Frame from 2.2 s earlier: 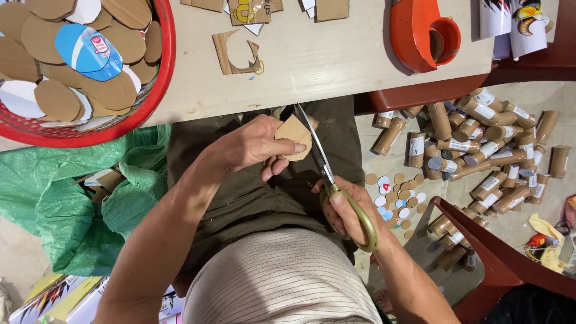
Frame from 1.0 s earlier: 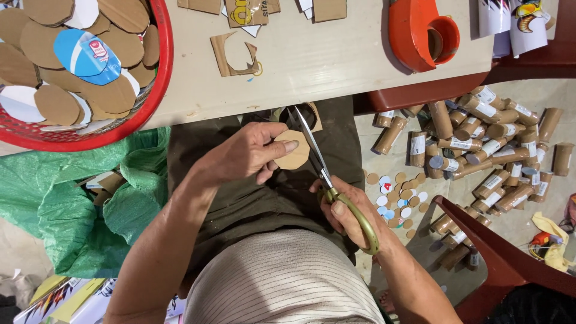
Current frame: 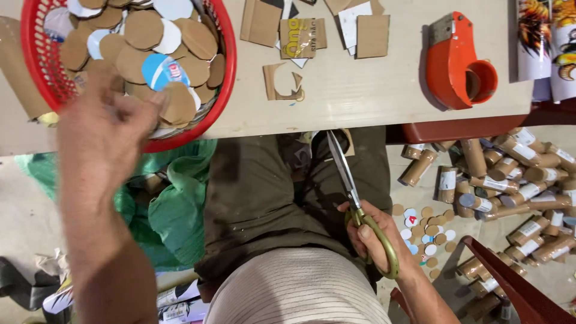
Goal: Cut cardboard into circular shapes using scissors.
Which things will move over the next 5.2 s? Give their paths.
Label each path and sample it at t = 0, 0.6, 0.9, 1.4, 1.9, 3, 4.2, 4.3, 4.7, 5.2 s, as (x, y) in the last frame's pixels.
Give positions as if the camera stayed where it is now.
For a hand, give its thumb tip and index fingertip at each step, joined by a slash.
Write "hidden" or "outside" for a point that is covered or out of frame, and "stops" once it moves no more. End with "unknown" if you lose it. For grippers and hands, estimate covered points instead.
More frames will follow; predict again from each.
gold-handled scissors: (356, 207) (394, 192) (390, 186) (347, 197) (340, 209) (346, 211) (351, 208) (346, 207) (347, 206) (346, 212)
brown cardboard piece: (177, 103) (152, 108) stops
brown cardboard piece: (373, 36) (379, 43) (376, 44) (313, 158) (296, 163) (307, 166) (319, 154) (315, 152) (319, 164) (312, 164)
left hand: (173, 109)/(152, 94) (370, 66)/(366, 14) (358, 59)/(360, 48) (308, 160)/(311, 160) (296, 160)/(302, 159) (313, 172)/(312, 183) (321, 168)/(323, 168) (321, 164)/(327, 164) (328, 172)/(327, 185) (314, 174)/(308, 187)
right hand: (359, 224)/(340, 212) (399, 208)/(372, 188) (395, 206)/(368, 183) (341, 229)/(333, 189) (341, 226)/(328, 214) (347, 226)/(332, 219) (349, 222)/(333, 213) (341, 224)/(337, 218) (351, 223)/(330, 207) (349, 225)/(331, 219)

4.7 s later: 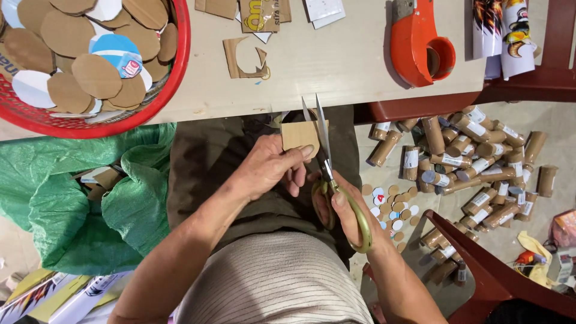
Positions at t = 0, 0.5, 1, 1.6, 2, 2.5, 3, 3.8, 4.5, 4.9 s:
gold-handled scissors: (330, 180) (328, 187) (328, 182) (326, 182) (323, 186) (319, 192) (351, 177) (366, 155) (314, 175) (313, 178)
brown cardboard piece: (301, 139) (293, 138) (298, 144) (293, 147) (288, 150) (280, 160) (67, 33) stops
white cardboard piece: (324, 9) (324, 9) (324, 9) (324, 9) (324, 9) (324, 9) (324, 9) (333, 6) (282, 139) (283, 141)
left hand: (309, 147)/(308, 161) (295, 150)/(289, 163) (304, 152)/(304, 163) (298, 149)/(302, 157) (293, 153)/(291, 168) (281, 169)/(275, 180) (90, 58)/(50, 28) (327, 23)/outside (273, 142)/(271, 142) (273, 144)/(274, 141)
right hand: (337, 196)/(311, 183) (333, 199)/(312, 196) (335, 203)/(317, 191) (329, 207)/(314, 184) (328, 206)/(310, 191) (323, 213)/(308, 204) (362, 196)/(330, 182) (369, 168)/(344, 158) (307, 214)/(304, 164) (309, 215)/(303, 171)

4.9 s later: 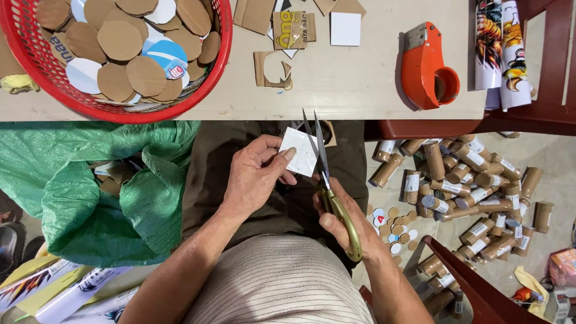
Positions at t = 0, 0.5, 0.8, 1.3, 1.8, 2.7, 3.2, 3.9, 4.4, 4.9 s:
gold-handled scissors: (327, 186) (330, 193) (328, 191) (332, 191) (334, 190) (338, 195) (336, 187) stops
white cardboard piece: (300, 151) (296, 148) (296, 137) (302, 151) (309, 133) (306, 147) (310, 153) (307, 141) (305, 153) (306, 159)
left hand: (291, 153)/(293, 150) (289, 140)/(293, 139) (300, 146)/(306, 148) (306, 161)/(302, 175) (308, 149)/(314, 147) (311, 156)/(301, 170) (318, 162)/(310, 176) (316, 154)/(319, 161) (310, 160)/(304, 172) (314, 163)/(314, 172)
right hand: (324, 219)/(315, 181) (335, 205)/(317, 203) (329, 205)/(314, 200) (341, 204)/(318, 200) (338, 203)/(320, 202) (343, 205)/(322, 204) (348, 207)/(320, 193) (339, 212)/(330, 212) (344, 205)/(320, 202) (342, 215)/(323, 198)

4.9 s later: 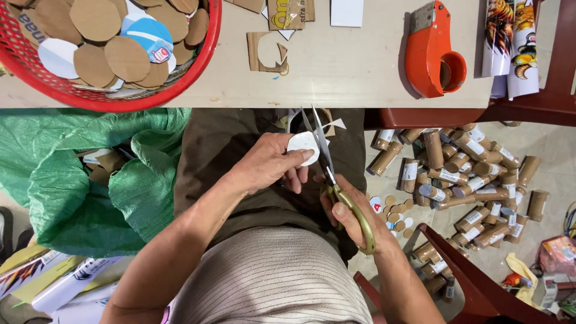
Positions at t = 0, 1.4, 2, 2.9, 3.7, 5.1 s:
gold-handled scissors: (332, 183) (331, 187) (349, 182) (326, 173) (325, 180) (328, 190)
white cardboard piece: (302, 148) (250, 106) (64, 5) stops
cardboard piece with yellow lettering: (286, 13) (286, 13) (299, 13) (294, 130) (292, 123) (293, 148)
left hand: (311, 153)/(311, 162) (249, 119)/(256, 116) (310, 32)/outside (288, 125)/(291, 121) (293, 122)/(298, 117) (298, 154)/(289, 163)
right hand: (339, 209)/(320, 189) (332, 197)/(317, 188) (352, 198)/(331, 182) (322, 211)/(312, 163) (324, 195)/(309, 187) (335, 200)/(314, 198)

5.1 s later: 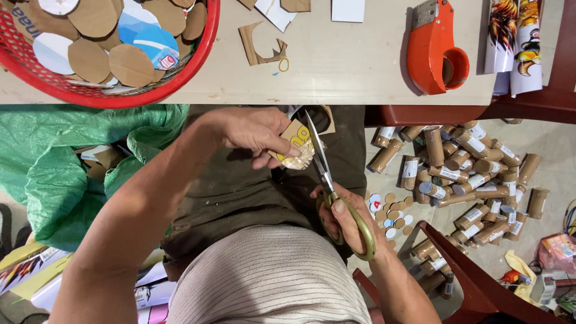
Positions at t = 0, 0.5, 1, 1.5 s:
cardboard piece with yellow lettering: (293, 146) (307, 126) (305, 140) (303, 134)
left hand: (298, 152)/(289, 162) (317, 138)/(321, 151) (314, 150)/(303, 167) (299, 137)/(301, 148)

